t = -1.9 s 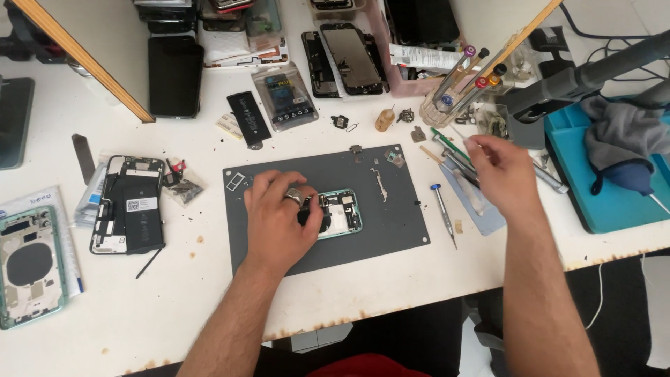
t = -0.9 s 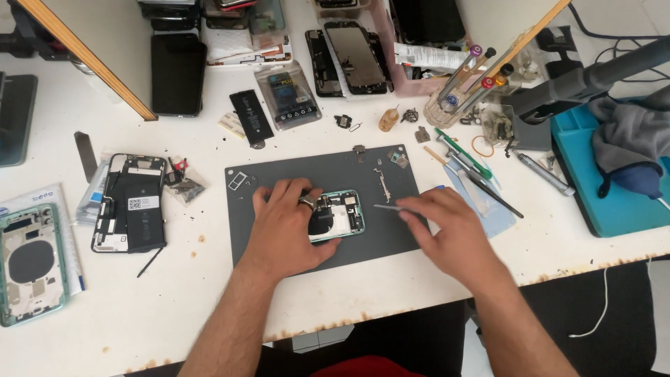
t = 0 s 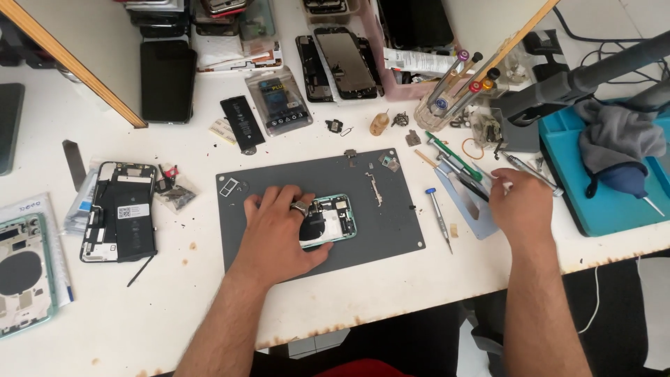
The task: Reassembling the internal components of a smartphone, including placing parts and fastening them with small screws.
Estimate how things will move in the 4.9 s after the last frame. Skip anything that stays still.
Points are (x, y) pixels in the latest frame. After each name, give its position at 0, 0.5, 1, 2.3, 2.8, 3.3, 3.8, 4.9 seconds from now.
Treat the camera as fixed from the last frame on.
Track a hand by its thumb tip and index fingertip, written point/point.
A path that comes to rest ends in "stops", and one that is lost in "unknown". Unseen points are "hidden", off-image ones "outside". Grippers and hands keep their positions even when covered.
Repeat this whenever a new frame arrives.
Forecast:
blue-capped precision screwdriver: (439, 218) (433, 204) (377, 173) (382, 182) (384, 183) (382, 183) (386, 184) (363, 196)
thin flat metal pry tool: (488, 175) (499, 189) stops
left hand: (329, 247)/(307, 205) (295, 257)/(271, 201) (296, 256)/(277, 205) stops
right hand: (500, 180)/(492, 174) (430, 213)/(436, 204) (381, 186)/(372, 165) (368, 199)/(411, 152) (370, 200)/(412, 156) (368, 201)/(401, 158) (367, 202)/(406, 157) (354, 209)/(373, 172)

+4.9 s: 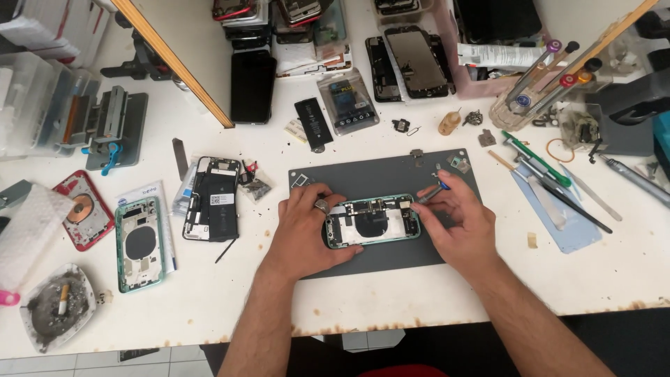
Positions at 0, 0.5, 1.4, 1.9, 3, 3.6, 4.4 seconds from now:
blue-capped precision screwdriver: (429, 196) (421, 198) (421, 205) (426, 204) (414, 205) (419, 207) (421, 203)
right hand: (419, 209)/(441, 172) (416, 211)/(429, 176) (418, 218)/(423, 187) (419, 213)/(432, 185) (415, 215)/(413, 194) (425, 212)/(422, 190) (417, 218)/(426, 182)

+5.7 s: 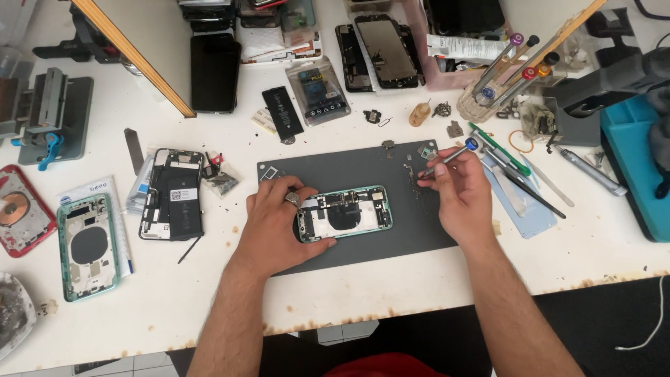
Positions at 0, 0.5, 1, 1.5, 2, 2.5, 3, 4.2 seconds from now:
blue-capped precision screwdriver: (450, 158) (427, 155) (441, 153) (446, 155) (446, 159) (430, 159) (448, 156) (434, 159)
right hand: (441, 165)/(438, 155) (425, 161)/(420, 152) (438, 159)/(435, 146) (444, 159)/(441, 147) (443, 164)/(441, 151) (426, 166)/(424, 156) (444, 161)/(443, 149) (430, 166)/(430, 157)

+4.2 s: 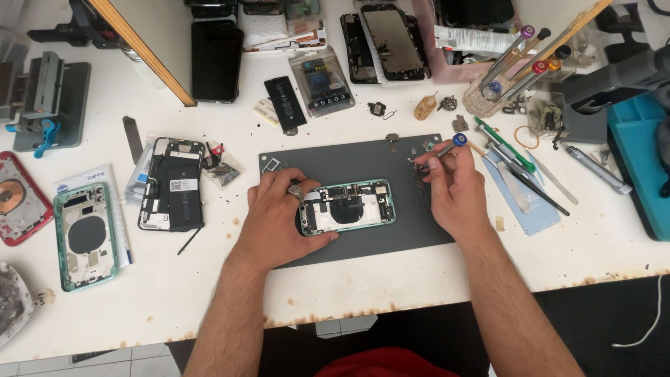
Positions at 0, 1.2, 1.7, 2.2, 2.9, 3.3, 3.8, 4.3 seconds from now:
blue-capped precision screwdriver: (440, 153) (460, 149) (465, 149) (464, 149) (435, 146) (442, 146) (481, 138) (476, 144)
left hand: (333, 238)/(317, 189) (383, 199)/(379, 183) (409, 178)/(408, 172) (409, 176)/(410, 174) (386, 170)/(385, 169) (386, 170)/(387, 169) (397, 172)/(396, 170) (413, 165)/(412, 163)
right hand: (436, 160)/(436, 151) (457, 152)/(456, 141) (462, 152)/(461, 140) (459, 153)/(459, 141) (430, 154)/(428, 147) (436, 153)/(435, 142) (475, 141)/(476, 128) (469, 147)/(472, 137)

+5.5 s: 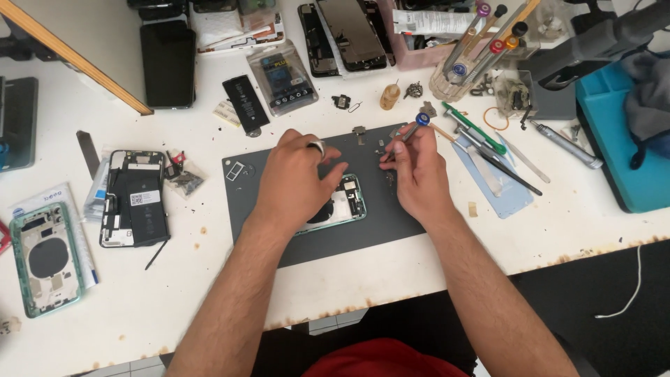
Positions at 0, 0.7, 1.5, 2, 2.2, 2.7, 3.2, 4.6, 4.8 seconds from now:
blue-capped precision screwdriver: (404, 137) (412, 139) (395, 137) (402, 137) (406, 135) (417, 146) (401, 154) (403, 148) (396, 139)
left hand: (339, 167)/(333, 159) (300, 169)/(294, 169) (285, 164)/(282, 174) (285, 165)/(282, 174) (284, 163)/(281, 173) (281, 163)/(279, 173) stops
right hand: (401, 144)/(400, 135) (404, 147)/(405, 138) (396, 145)/(391, 137) (403, 144)/(399, 137) (407, 143)/(401, 135) (406, 152)/(402, 147) (392, 165)/(397, 165) (398, 160)/(397, 157) (388, 147)/(382, 134)

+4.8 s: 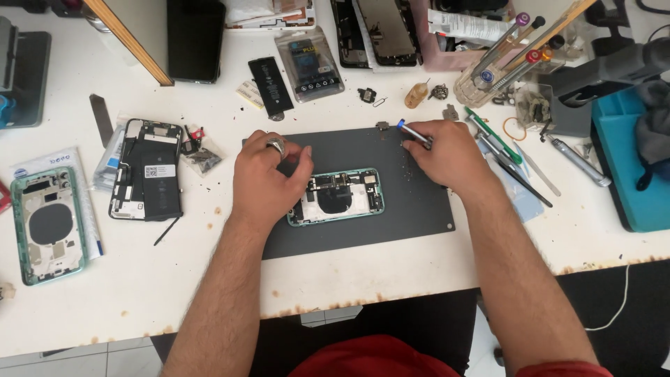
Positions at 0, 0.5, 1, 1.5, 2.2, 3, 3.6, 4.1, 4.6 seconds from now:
blue-capped precision screwdriver: (420, 137) (421, 137) (422, 120) (414, 140) (416, 142) (424, 146) (396, 171) (392, 172) (387, 173)
left hand: (306, 148)/(301, 158) (307, 148)/(301, 160) (304, 147)/(298, 158) (302, 147)/(297, 159) (302, 147)/(297, 157) (305, 147)/(298, 155) (348, 228)/(335, 169) (346, 225)/(333, 180) (348, 223)/(332, 183)
right hand: (412, 144)/(406, 131) (417, 141)/(412, 132) (414, 127)/(408, 115) (406, 144)/(399, 138) (411, 148)/(404, 140) (427, 158)/(408, 143) (388, 184)/(428, 138) (385, 183)/(402, 149) (383, 185)/(393, 152)

